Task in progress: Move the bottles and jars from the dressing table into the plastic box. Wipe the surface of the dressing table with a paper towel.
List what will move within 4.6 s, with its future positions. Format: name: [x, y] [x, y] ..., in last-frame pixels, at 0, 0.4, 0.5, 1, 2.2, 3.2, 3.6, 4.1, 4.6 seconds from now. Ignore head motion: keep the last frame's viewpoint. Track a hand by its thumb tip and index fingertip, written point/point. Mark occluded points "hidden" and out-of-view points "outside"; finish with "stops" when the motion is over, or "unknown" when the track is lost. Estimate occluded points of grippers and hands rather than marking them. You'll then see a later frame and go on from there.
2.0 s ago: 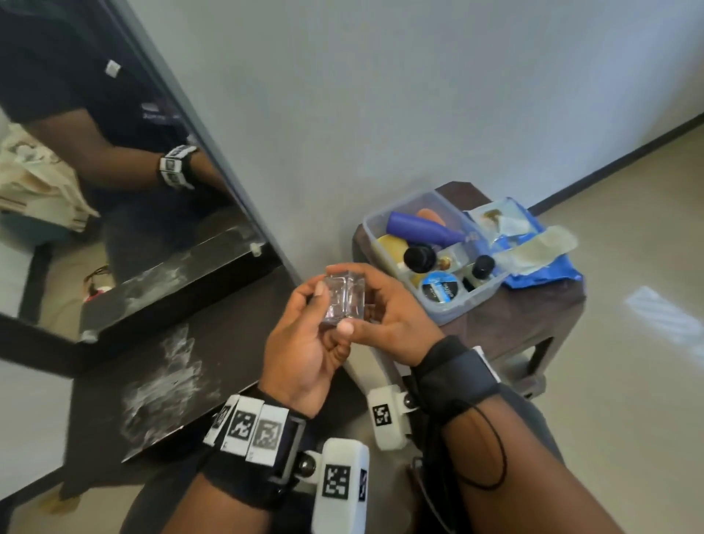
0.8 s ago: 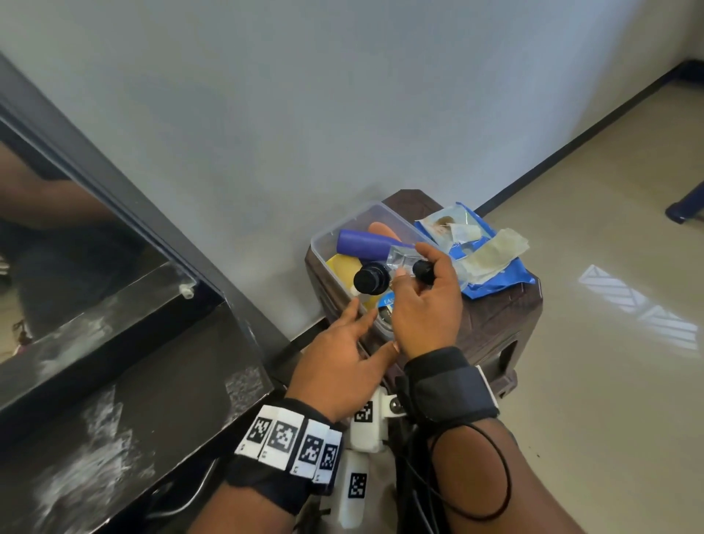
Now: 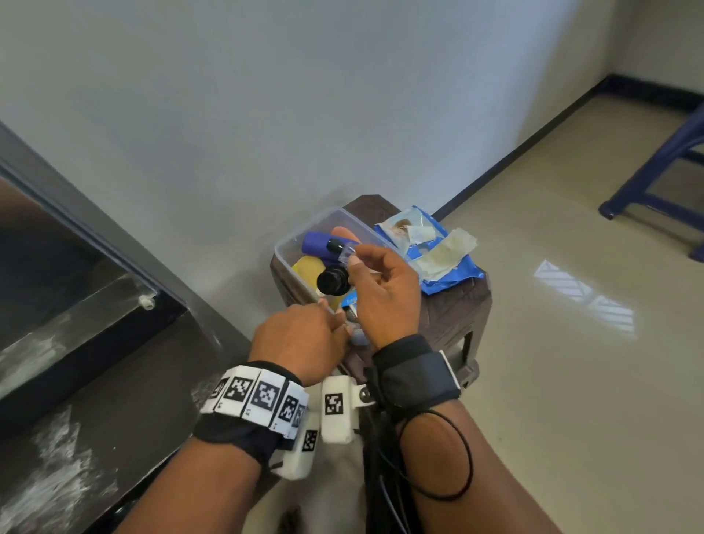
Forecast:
white folded paper towel: [445, 253] [445, 253] [434, 259] [420, 262] [425, 277] [434, 249] outside outside outside
left hand: [347, 326]/[333, 327] [350, 334]/[338, 329] [349, 334]/[339, 331] [348, 334]/[336, 323] [351, 336]/[339, 324] [358, 354]/[333, 304] [143, 481]/[168, 436] outside outside
right hand: [357, 258]/[357, 248] [454, 255]/[446, 246] [446, 269]/[436, 256] [431, 266]/[429, 267] [435, 277]/[431, 268] [451, 218]/[441, 229] [139, 434]/[150, 429] [87, 493]/[68, 491] outside

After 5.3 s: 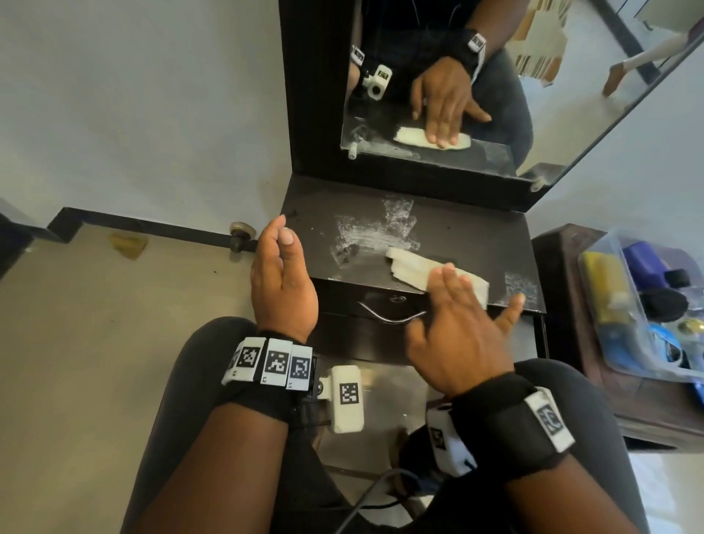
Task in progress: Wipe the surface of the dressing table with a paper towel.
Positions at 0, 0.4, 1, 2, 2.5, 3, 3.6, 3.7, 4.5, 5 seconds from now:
white folded paper towel: [437, 276] [334, 263] [338, 217] [355, 245] [322, 242] [299, 250] [303, 240] [302, 229] [400, 202] [483, 227]
left hand: [278, 233]/[280, 211] [246, 231]/[264, 204] [224, 227]/[260, 206] [242, 228]/[271, 199] [245, 224]/[265, 202] [226, 231]/[237, 201] [257, 228]/[234, 200] [262, 229]/[239, 197] [248, 225]/[238, 201] [239, 230]/[229, 204]
right hand: [413, 315]/[433, 263] [337, 308]/[329, 248] [336, 256]/[336, 211] [355, 297]/[353, 234] [328, 286]/[319, 230] [299, 302]/[284, 247] [297, 288]/[297, 234] [289, 260]/[298, 219] [368, 233]/[397, 199] [430, 245]/[480, 224]

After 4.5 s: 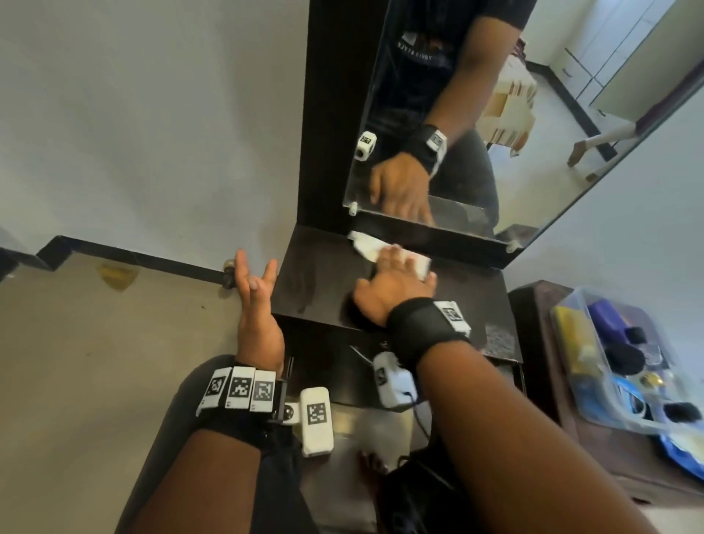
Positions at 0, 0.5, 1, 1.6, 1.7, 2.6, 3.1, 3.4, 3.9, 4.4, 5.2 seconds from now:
white folded paper towel: [389, 253] [463, 280] [415, 289] [345, 290] [391, 292] [319, 298] [417, 313] [493, 333] [501, 326] [495, 332] [484, 272]
left hand: [255, 270]/[244, 246] [247, 274]/[235, 247] [252, 277]/[238, 245] [248, 275]/[240, 245] [243, 277]/[242, 246] [256, 269]/[249, 253] [404, 329]/[369, 284] [425, 341]/[386, 288] [421, 347]/[388, 293] [417, 351]/[389, 297] [384, 305]/[332, 254]
right hand: [360, 280]/[387, 250] [416, 293]/[460, 276] [373, 314]/[411, 281] [327, 319]/[342, 278] [367, 321]/[387, 282] [315, 342]/[312, 288] [401, 353]/[413, 303] [461, 370]/[490, 318] [463, 362]/[501, 312] [458, 361]/[492, 318] [468, 296]/[485, 266]

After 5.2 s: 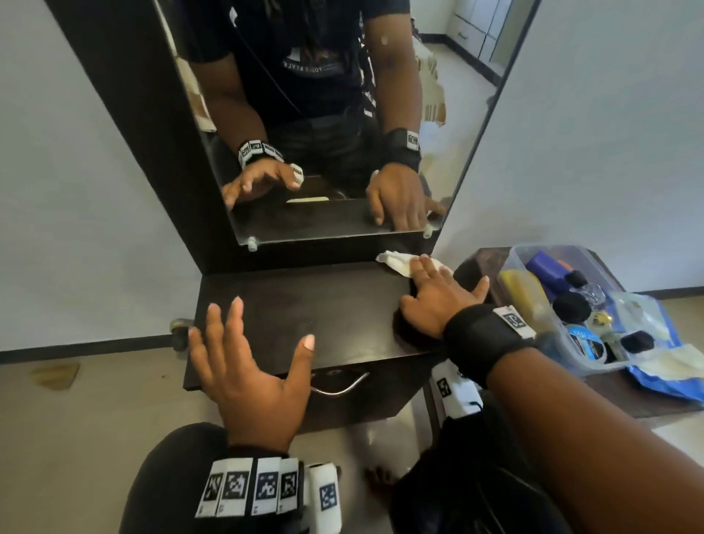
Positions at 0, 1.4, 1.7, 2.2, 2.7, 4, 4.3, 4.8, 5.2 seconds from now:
white folded paper towel: [412, 264] [213, 370] [237, 300] [264, 373] [270, 280] [320, 349] [326, 273] [350, 350] [349, 272]
left hand: [307, 342]/[238, 303] [78, 398]/[119, 319] [123, 371]/[143, 315] [151, 362]/[159, 315] [263, 332]/[245, 309] [288, 334]/[256, 315] [304, 332]/[258, 322] [308, 343]/[270, 319] [312, 346]/[268, 320]
right hand: [403, 295]/[414, 257] [228, 429]/[198, 377] [250, 338]/[235, 293] [271, 442]/[254, 364] [268, 316]/[271, 280] [316, 396]/[315, 337] [321, 309]/[322, 269] [344, 402]/[342, 341] [339, 310]/[344, 269]

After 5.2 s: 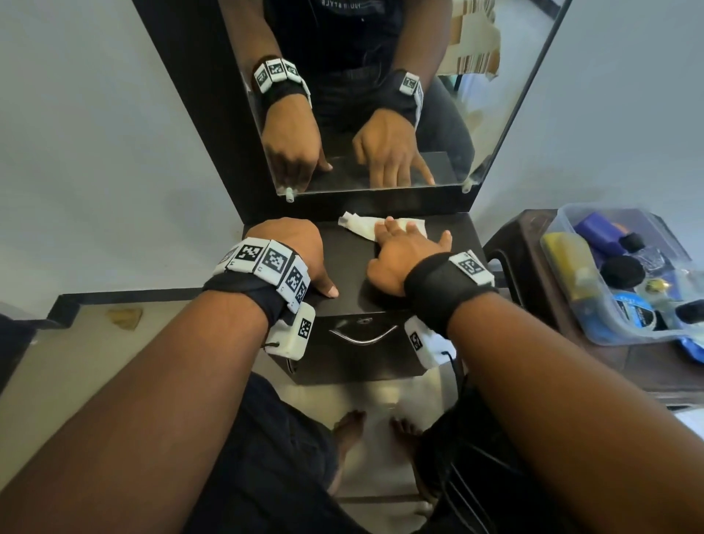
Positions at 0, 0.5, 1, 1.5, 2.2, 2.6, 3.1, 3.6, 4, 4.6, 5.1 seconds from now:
white folded paper towel: [382, 227] [404, 268] [417, 288] [428, 223] [452, 219] [459, 261] [452, 235] [453, 277] [468, 277] [451, 232] [467, 266]
left hand: [342, 295]/[302, 268] [340, 294]/[299, 268] [339, 295]/[299, 272] [338, 294]/[299, 273] [338, 294]/[300, 274] [339, 294]/[302, 271] [338, 293]/[299, 272] [353, 304]/[307, 283] [508, 326]/[487, 271] [461, 262]/[467, 237] [458, 281]/[446, 285]
right hand: [370, 262]/[377, 224] [396, 311]/[399, 260] [415, 335]/[414, 278] [422, 255]/[427, 219] [446, 253]/[452, 217] [447, 300]/[453, 253] [443, 277]/[447, 227] [439, 292]/[450, 269] [543, 258]/[525, 254] [495, 251]/[482, 243] [464, 262]/[471, 239]

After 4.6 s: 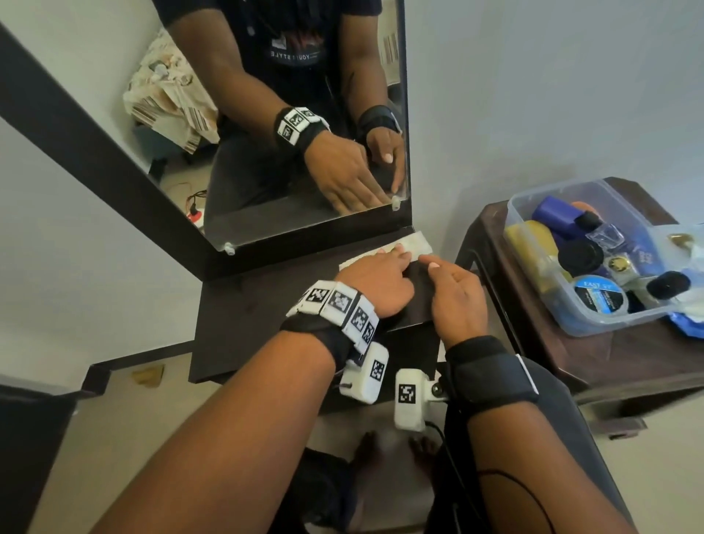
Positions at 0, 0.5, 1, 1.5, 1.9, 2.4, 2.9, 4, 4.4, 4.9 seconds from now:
white folded paper towel: [388, 252] [399, 286] [368, 259] [366, 251] [361, 292] [351, 283] [348, 284] [330, 296] [321, 294] [309, 298]
left hand: [400, 281]/[410, 252] [392, 304]/[383, 310] [395, 295]/[393, 251] [390, 294]/[381, 263] [383, 340]/[380, 296] [405, 317]/[374, 286] [378, 310]/[365, 302] [341, 337]/[340, 306] [289, 332]/[253, 299] [254, 335]/[214, 333]
right hand: [432, 264]/[413, 259] [405, 280]/[412, 254] [413, 271]/[411, 256] [427, 254]/[410, 267] [427, 252]/[414, 272] [426, 254]/[410, 273] [405, 258]/[401, 258] [347, 334]/[347, 315] [316, 349]/[313, 294] [296, 341]/[301, 299]

